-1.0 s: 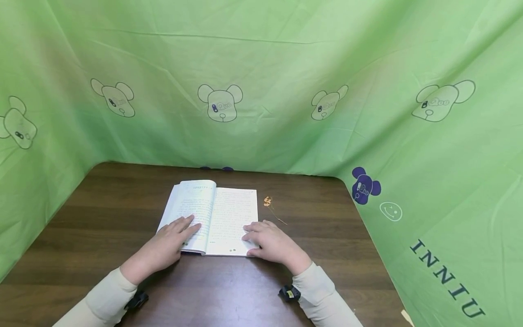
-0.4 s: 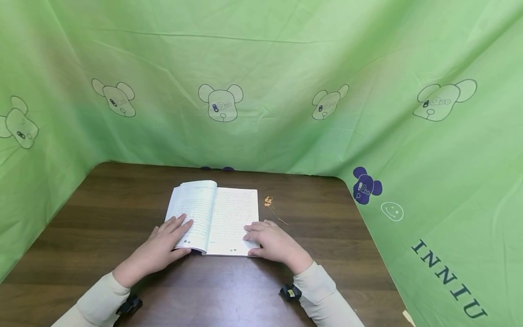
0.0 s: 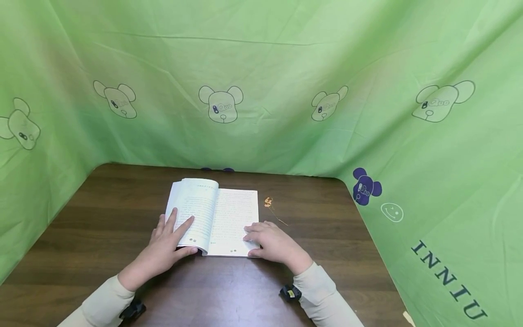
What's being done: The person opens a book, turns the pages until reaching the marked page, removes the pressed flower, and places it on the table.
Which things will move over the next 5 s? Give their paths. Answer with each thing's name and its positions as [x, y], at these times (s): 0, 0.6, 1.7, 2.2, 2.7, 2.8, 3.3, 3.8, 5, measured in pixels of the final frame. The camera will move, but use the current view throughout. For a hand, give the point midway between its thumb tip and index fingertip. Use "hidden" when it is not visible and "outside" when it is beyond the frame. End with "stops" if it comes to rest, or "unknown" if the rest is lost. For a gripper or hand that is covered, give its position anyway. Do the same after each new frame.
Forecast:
yellow paperback book: [212, 219] [215, 218] [217, 216] [217, 216] [220, 217] [221, 217] [228, 217] [232, 217] [233, 212]
left hand: [209, 234] [212, 223] [197, 211] [194, 206] [208, 214] [211, 213] [226, 212] [235, 217] [258, 235]

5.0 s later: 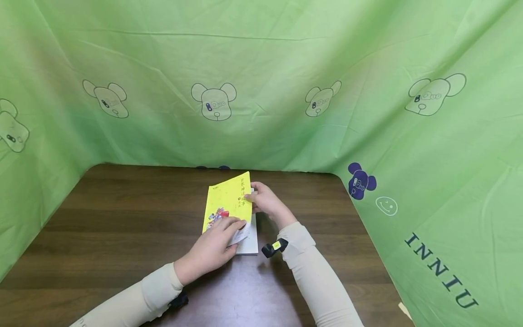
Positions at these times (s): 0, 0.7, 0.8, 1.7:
left hand: [254, 233] [241, 241] [241, 242] [243, 246]
right hand: [259, 191] [263, 194] [263, 195] [268, 203]

